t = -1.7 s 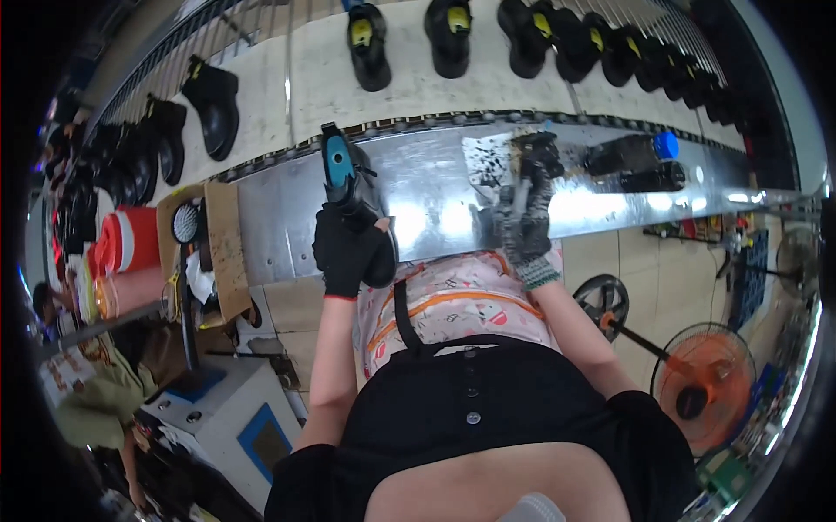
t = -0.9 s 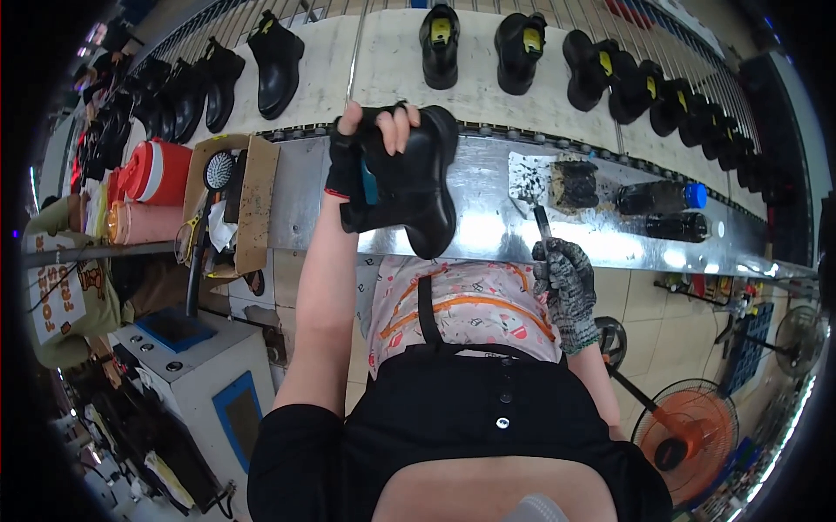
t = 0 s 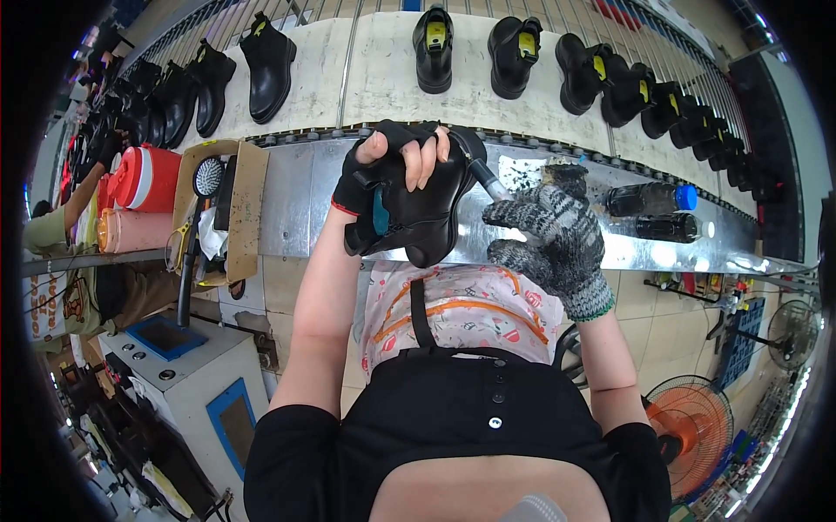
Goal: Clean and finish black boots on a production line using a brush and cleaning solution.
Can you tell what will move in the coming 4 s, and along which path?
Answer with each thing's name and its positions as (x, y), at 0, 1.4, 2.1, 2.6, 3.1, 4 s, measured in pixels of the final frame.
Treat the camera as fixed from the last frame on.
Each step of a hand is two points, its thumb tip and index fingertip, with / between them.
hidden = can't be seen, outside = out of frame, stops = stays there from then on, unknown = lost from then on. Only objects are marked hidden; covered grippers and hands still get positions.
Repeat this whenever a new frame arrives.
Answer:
black boot with teal insert: (418, 202) (376, 177) (408, 161) (411, 169) (412, 183) (451, 222)
syringe applicator: (489, 180) (445, 212) (480, 217) (501, 223) (511, 213) (505, 245)
left hand: (371, 128)/(402, 191) (291, 111)/(329, 142) (338, 89)/(369, 99) (348, 97)/(355, 105) (360, 148)/(338, 147) (446, 271)/(447, 250)
right hand: (494, 252)/(495, 216) (465, 237)/(455, 238) (517, 208)/(496, 213) (548, 216)/(518, 232) (528, 228)/(525, 223) (533, 251)/(513, 264)

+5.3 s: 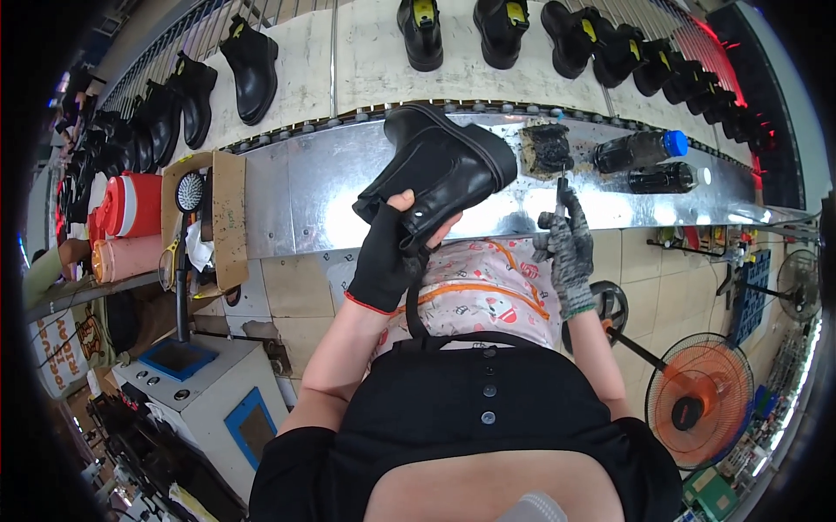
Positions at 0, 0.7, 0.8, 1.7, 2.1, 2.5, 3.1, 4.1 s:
black boot with teal insert: (438, 167) (446, 151) (442, 146) (443, 114) (435, 112) (389, 130) (384, 124) (355, 39)
black boot with yellow insert: (251, 70) (251, 70) (251, 70) (251, 70) (251, 70) (251, 70) (251, 70) (261, 47)
syringe applicator: (562, 196) (535, 101) (538, 101) (497, 83) (485, 71) (482, 67) (512, 107) (550, 199)
left hand: (410, 197)/(430, 189) (389, 225)/(385, 177) (382, 213)/(380, 167) (445, 134)/(436, 77) (430, 127)/(426, 74) (496, 200)/(502, 139) (371, 185)/(333, 121) (292, 47)/(249, 56)
right hand: (557, 211)/(561, 192) (469, 149)/(508, 124) (467, 154)/(505, 124) (428, 144)/(462, 113) (416, 138)/(451, 108) (438, 121)/(443, 102) (484, 147)/(491, 121) (529, 207)/(536, 199)

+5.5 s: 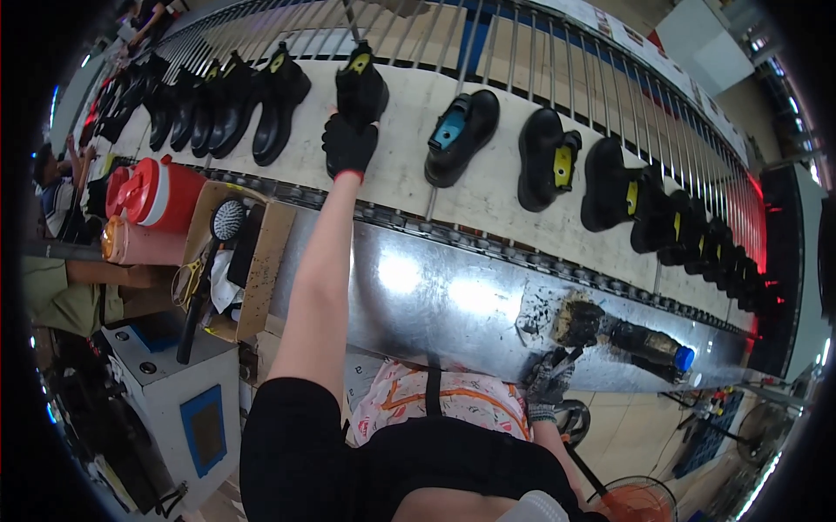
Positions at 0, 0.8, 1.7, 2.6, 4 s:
black boot with yellow insert: (361, 99) (392, 261) (414, 292) stops
syringe applicator: (567, 361) (566, 339) stops
left hand: (372, 124)/(326, 109) (409, 277)/(374, 261) (416, 311)/(377, 271) (372, 280)/(382, 272) (380, 292)/(366, 269)
right hand: (546, 358)/(550, 356) (546, 340)/(555, 336) (549, 337)/(557, 331) (548, 339)/(553, 335) (549, 337)/(560, 332)

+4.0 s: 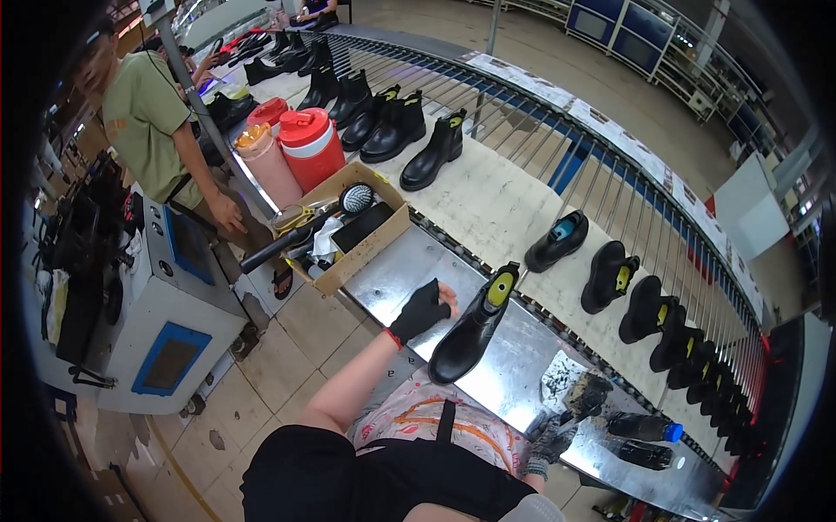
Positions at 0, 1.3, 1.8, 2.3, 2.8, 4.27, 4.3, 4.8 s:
black boot with yellow insert: (473, 326) (514, 334) (535, 357) (541, 371) (542, 372) (495, 304) stops
syringe applicator: (572, 420) (573, 438) (588, 424) (579, 388) (572, 387) (526, 375) stops
left hand: (456, 311)/(450, 292) (469, 266)/(506, 314) (484, 301)/(508, 353) (508, 321)/(517, 363) (507, 323)/(516, 368) (449, 207)/(482, 252) (448, 206)/(482, 250) (463, 205)/(490, 240)
right hand: (560, 415)/(568, 418) (564, 442)/(583, 437) (573, 444)/(575, 436) (554, 435)/(571, 408) (555, 433)/(572, 413) (536, 393)/(519, 396) (535, 393)/(519, 396) (544, 394)/(525, 394)

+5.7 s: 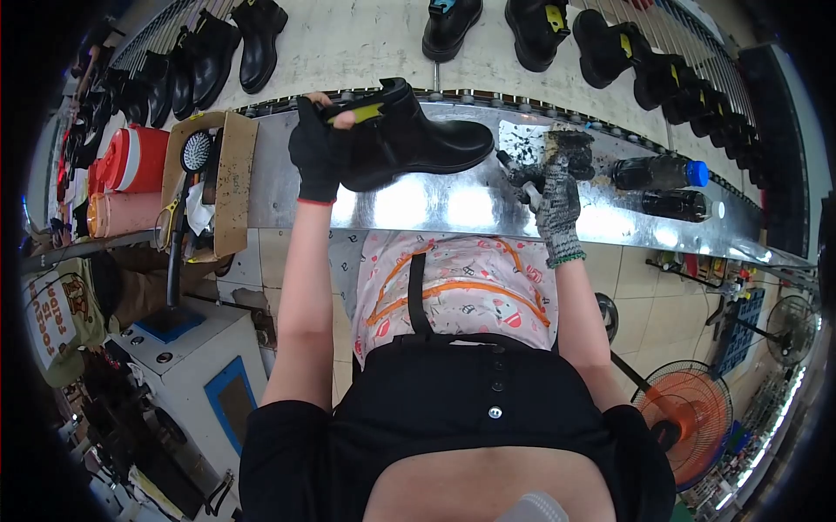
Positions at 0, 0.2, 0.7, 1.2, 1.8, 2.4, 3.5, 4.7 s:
black boot with yellow insert: (408, 138) (416, 150) (436, 165) (435, 170) (441, 167) (445, 162) (372, 8) (395, 6)
syringe applicator: (511, 166) (512, 163) (507, 168) (483, 191) (504, 228) (519, 233) (564, 206) (509, 260)
left hand: (357, 112)/(325, 103) (389, 142)/(338, 131) (420, 187)/(371, 168) (408, 236)/(388, 200) (430, 235)/(414, 203) (425, 206)/(432, 185) (362, 12)/(345, 10) (494, 269)/(489, 236)
right hand: (520, 184)/(539, 163) (515, 183)/(536, 162) (533, 166)/(508, 178) (501, 205)/(496, 204) (543, 231)/(510, 253) (539, 275)/(528, 274) (546, 214)/(556, 199) (564, 277)/(572, 240)

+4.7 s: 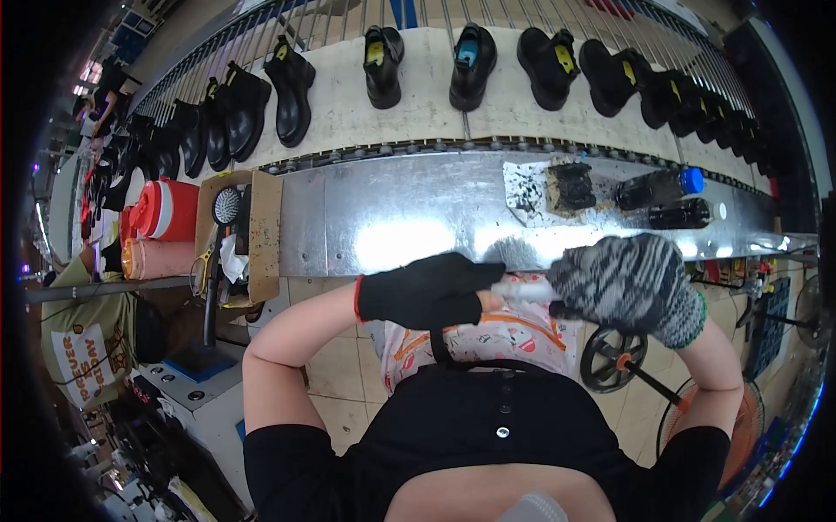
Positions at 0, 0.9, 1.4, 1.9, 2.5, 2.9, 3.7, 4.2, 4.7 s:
syringe applicator: (512, 290) (500, 366) (495, 390) (513, 157) (486, 187) (442, 197) (442, 261) (423, 184) (492, 206)
syringe plunger: (538, 292) (546, 372) (537, 399) (583, 156) (527, 213) (538, 222) stops
plastic bottle of dark liquid: (654, 188) (654, 188) (654, 188) (654, 188) (654, 188) (655, 186) (529, 286) (533, 204) (554, 186)
blue bottle cap: (692, 180) (692, 180) (692, 180) (692, 180) (692, 180) (689, 179) (523, 259) (433, 184) hidden
left hand: (498, 298)/(495, 270) (486, 390)/(489, 346) (475, 419)/(492, 360) (521, 181)/(511, 163) (487, 201)/(479, 175) (459, 202)/(455, 199) (484, 285)/(512, 247) (437, 195)/(437, 161) (492, 222)/(498, 179)
right hand: (562, 299)/(567, 264) (569, 402)/(573, 344) (600, 385)/(595, 342) (585, 191)/(569, 174) (535, 215)/(543, 208) (645, 205)/(686, 214) (534, 320)/(511, 255) (529, 232)/(532, 174) (573, 186)/(549, 143)

